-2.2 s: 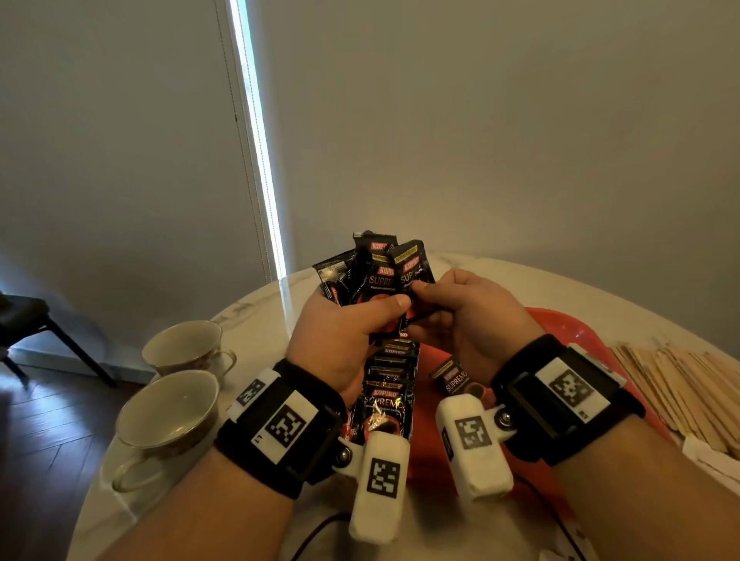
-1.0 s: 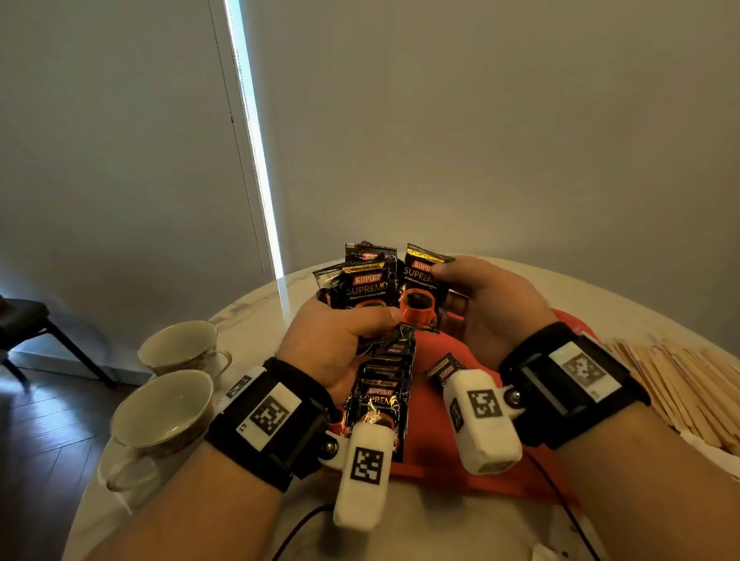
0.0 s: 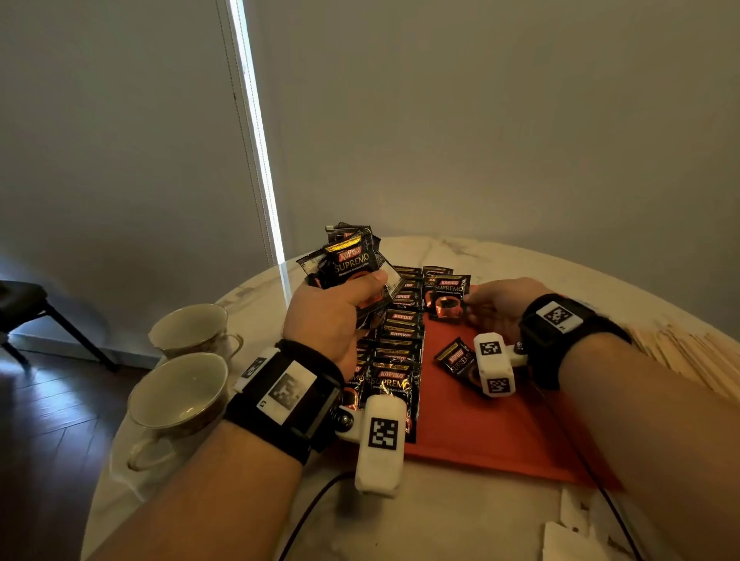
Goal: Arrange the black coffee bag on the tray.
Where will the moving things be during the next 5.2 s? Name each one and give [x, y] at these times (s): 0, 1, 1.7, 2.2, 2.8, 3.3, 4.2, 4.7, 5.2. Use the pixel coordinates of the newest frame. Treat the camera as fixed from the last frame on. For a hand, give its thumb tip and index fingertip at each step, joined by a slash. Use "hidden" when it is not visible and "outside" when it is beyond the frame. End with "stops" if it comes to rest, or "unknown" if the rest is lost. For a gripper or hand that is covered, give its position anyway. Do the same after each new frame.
bunch of black coffee sachets: [346, 261] [362, 272] [369, 266] [369, 266] [347, 262] [355, 265] [364, 272] [379, 265] [374, 266]
black coffee sachet: [459, 361] [463, 373] [424, 299] [431, 298] [450, 264] [443, 313] [442, 322] stops
black coffee sachet: hidden hidden hidden hidden hidden hidden hidden [414, 310] [424, 287]
left hand: [381, 277]/[370, 267] [394, 302]/[387, 289] [407, 302]/[403, 276] [406, 304]/[403, 280] [383, 287]/[375, 276] [390, 291]/[382, 278] [396, 305]/[390, 294] [409, 274]/[414, 273] [402, 284]/[405, 281]
right hand: [468, 308]/[469, 304] [457, 364]/[455, 347] [424, 283]/[422, 268] [426, 255]/[449, 271] [462, 281]/[466, 268] [462, 322]/[463, 320] [456, 283]/[459, 287] [406, 290]/[407, 269] [426, 272]/[433, 265]

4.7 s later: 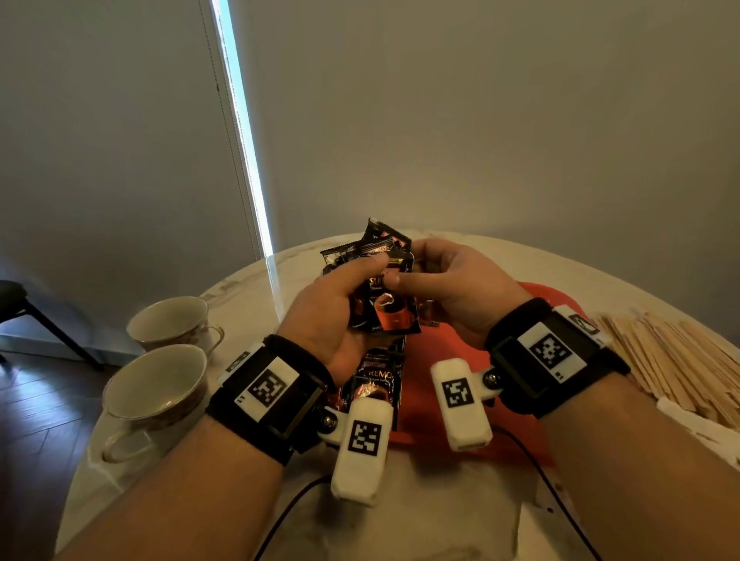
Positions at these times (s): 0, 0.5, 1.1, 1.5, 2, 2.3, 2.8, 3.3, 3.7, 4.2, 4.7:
bunch of black coffee sachets: [360, 254] [355, 255] [349, 258] [340, 258] [340, 261] [341, 262] [353, 264] [355, 253] [356, 253] [355, 252] [343, 251]
black coffee sachet: [391, 296] [401, 274] [402, 272] [417, 248] [422, 313] [419, 311] [425, 321] stops
black coffee sachet: hidden hidden hidden hidden hidden hidden hidden [417, 268] [396, 279] [414, 277] [395, 264]
left hand: [389, 263]/[395, 263] [383, 273]/[386, 270] [390, 289]/[389, 279] [369, 271]/[368, 269] [370, 274]/[369, 272] [370, 276]/[369, 270] [387, 295]/[385, 287] [371, 265]/[379, 264] [381, 263]/[386, 253] [393, 294]/[397, 267] [378, 281]/[378, 275]
right hand: [387, 279]/[388, 259] [408, 261]/[414, 255] [421, 232]/[416, 248] [433, 272]/[431, 257] [447, 323]/[447, 320] [442, 325]/[445, 323] [431, 276]/[434, 284] [420, 261]/[422, 258] [391, 246]/[397, 265] [401, 273]/[406, 255] [410, 245]/[410, 252]

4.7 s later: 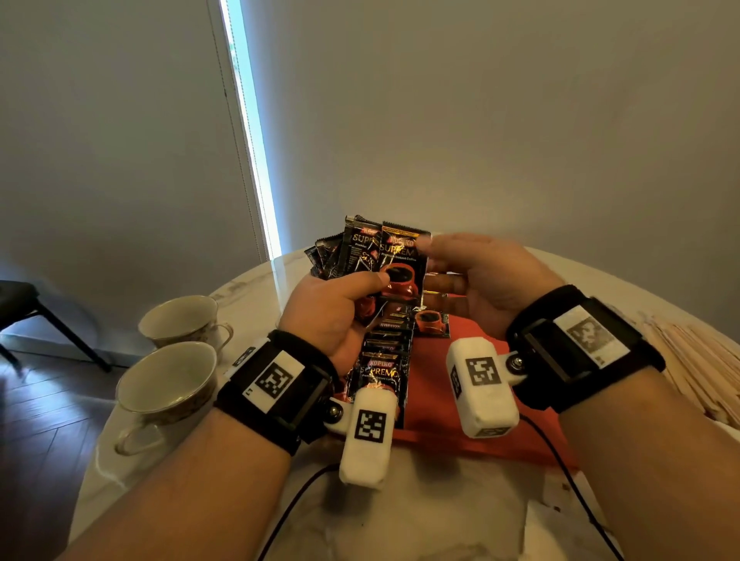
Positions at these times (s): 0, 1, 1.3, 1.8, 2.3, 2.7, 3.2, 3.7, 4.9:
bunch of black coffee sachets: [350, 251] [348, 253] [353, 255] [368, 254] [369, 256] [368, 249] [353, 249] stops
black coffee sachet: [401, 264] [434, 323] [433, 325] [431, 329] [431, 329] [431, 329] [431, 329] [431, 329] hidden
black coffee sachet: hidden hidden hidden [396, 289] [420, 274] [423, 267] [408, 252] [432, 268] [428, 342]
left hand: [385, 281]/[385, 275] [372, 265]/[369, 267] [378, 271]/[375, 269] [404, 265]/[403, 266] [400, 280]/[392, 262] [402, 278]/[397, 257] [386, 261]/[384, 260] [374, 260]/[374, 261] [373, 266]/[376, 269]
right hand: [417, 245]/[417, 253] [449, 327]/[452, 326] [449, 326]/[452, 328] [411, 278]/[415, 282] [428, 261]/[438, 260] [441, 232]/[448, 248] [427, 272]/[424, 265] [446, 294]/[445, 284] [453, 336]/[455, 339]

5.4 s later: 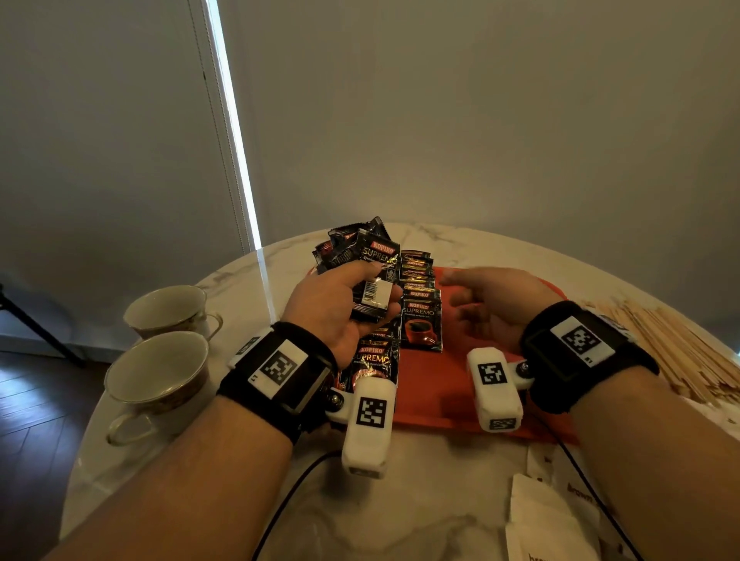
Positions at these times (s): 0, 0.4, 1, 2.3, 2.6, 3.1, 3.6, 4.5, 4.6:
bunch of black coffee sachets: [362, 252] [357, 245] [385, 287] [380, 299] [374, 294] [360, 258] [350, 252] stops
black coffee sachet: [376, 276] [406, 269] [354, 249] [390, 254] [397, 265] [409, 260] [413, 249] [422, 339] [421, 339]
left hand: [380, 268]/[381, 270] [378, 249]/[384, 254] [383, 263]/[393, 250] [410, 258]/[412, 258] [389, 259]/[394, 262] [397, 289]/[397, 259] [380, 268]/[371, 253] stops
right hand: [441, 275]/[439, 285] [418, 259]/[427, 263] [398, 258]/[390, 252] [390, 280]/[399, 253] [388, 280]/[390, 253] [422, 250]/[422, 237] [425, 270]/[428, 262] [445, 346]/[444, 345] [443, 345]/[444, 343]

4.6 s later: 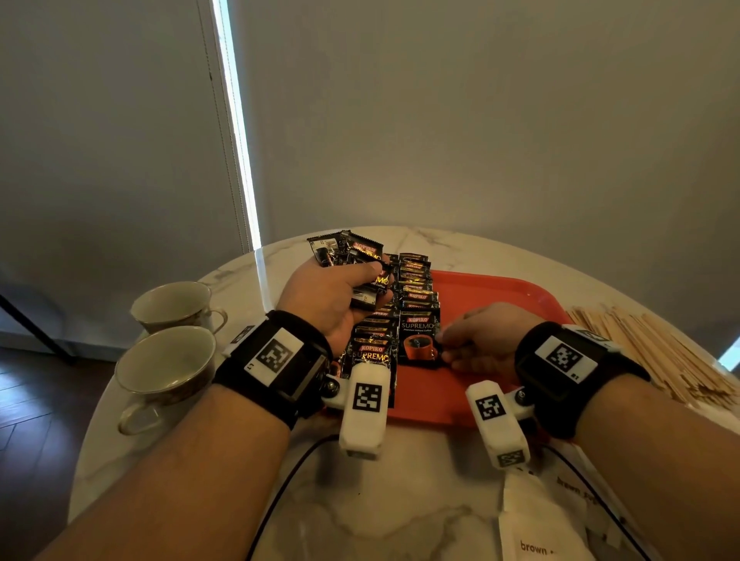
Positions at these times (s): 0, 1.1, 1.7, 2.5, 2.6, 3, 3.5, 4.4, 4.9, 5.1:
bunch of black coffee sachets: [351, 253] [369, 263] [359, 255] [360, 259] [363, 260] [349, 252] [348, 254] [386, 274] [405, 268] [401, 265]
black coffee sachet: hidden [412, 283] [415, 263] [419, 275] [425, 278] [431, 347] [419, 352] [422, 362] stops
black coffee sachet: hidden hidden hidden hidden hidden hidden hidden [449, 296] [428, 306] [430, 299]
left hand: [377, 269]/[371, 258] [391, 279]/[392, 276] [395, 289]/[399, 265] [395, 279]/[388, 267] [394, 277]/[389, 268] [378, 269]/[377, 267] [377, 270]/[377, 266] [407, 291]/[411, 276] [425, 283]/[428, 280] [441, 279]/[437, 284]
right hand: [440, 345]/[441, 343] [428, 276]/[426, 264] [430, 250]/[421, 250] [428, 280]/[422, 274] [432, 286]/[431, 281] [438, 353]/[450, 346] [426, 352]/[439, 349] [447, 305]/[448, 287] [424, 320]/[452, 320] [431, 322]/[426, 305]

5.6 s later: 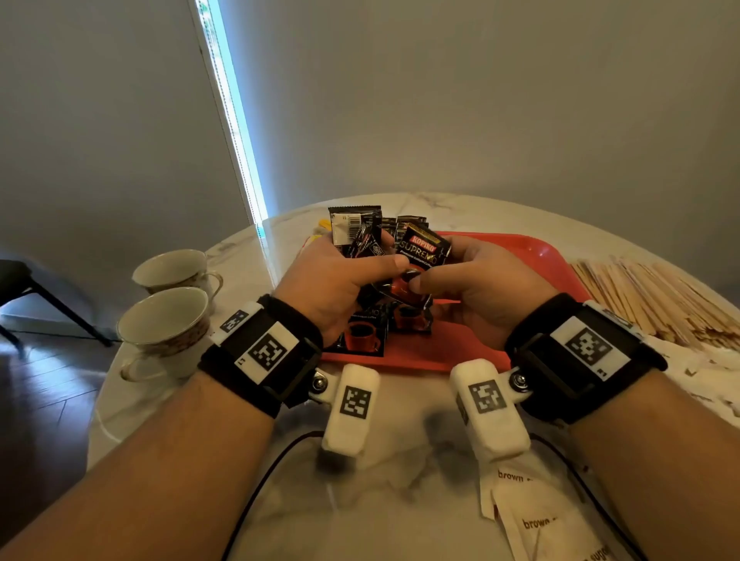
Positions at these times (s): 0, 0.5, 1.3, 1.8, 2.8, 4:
bunch of black coffee sachets: [357, 235] [353, 239] [310, 231] [321, 235] [328, 237] [354, 243]
black coffee sachet: [416, 264] [411, 262] [411, 319] stops
black coffee sachet: hidden hidden [341, 268] [351, 272] [425, 236] [409, 254]
left hand: [398, 268]/[393, 242] [398, 279]/[392, 248] [340, 250]/[336, 231] [352, 262]/[353, 235] [367, 237]/[359, 238] [396, 270]/[388, 246]
right hand: [408, 289]/[404, 255] [435, 230]/[422, 246] [434, 317]/[433, 316] [434, 316]/[435, 307] [450, 234]/[464, 240] [433, 252]/[438, 242]

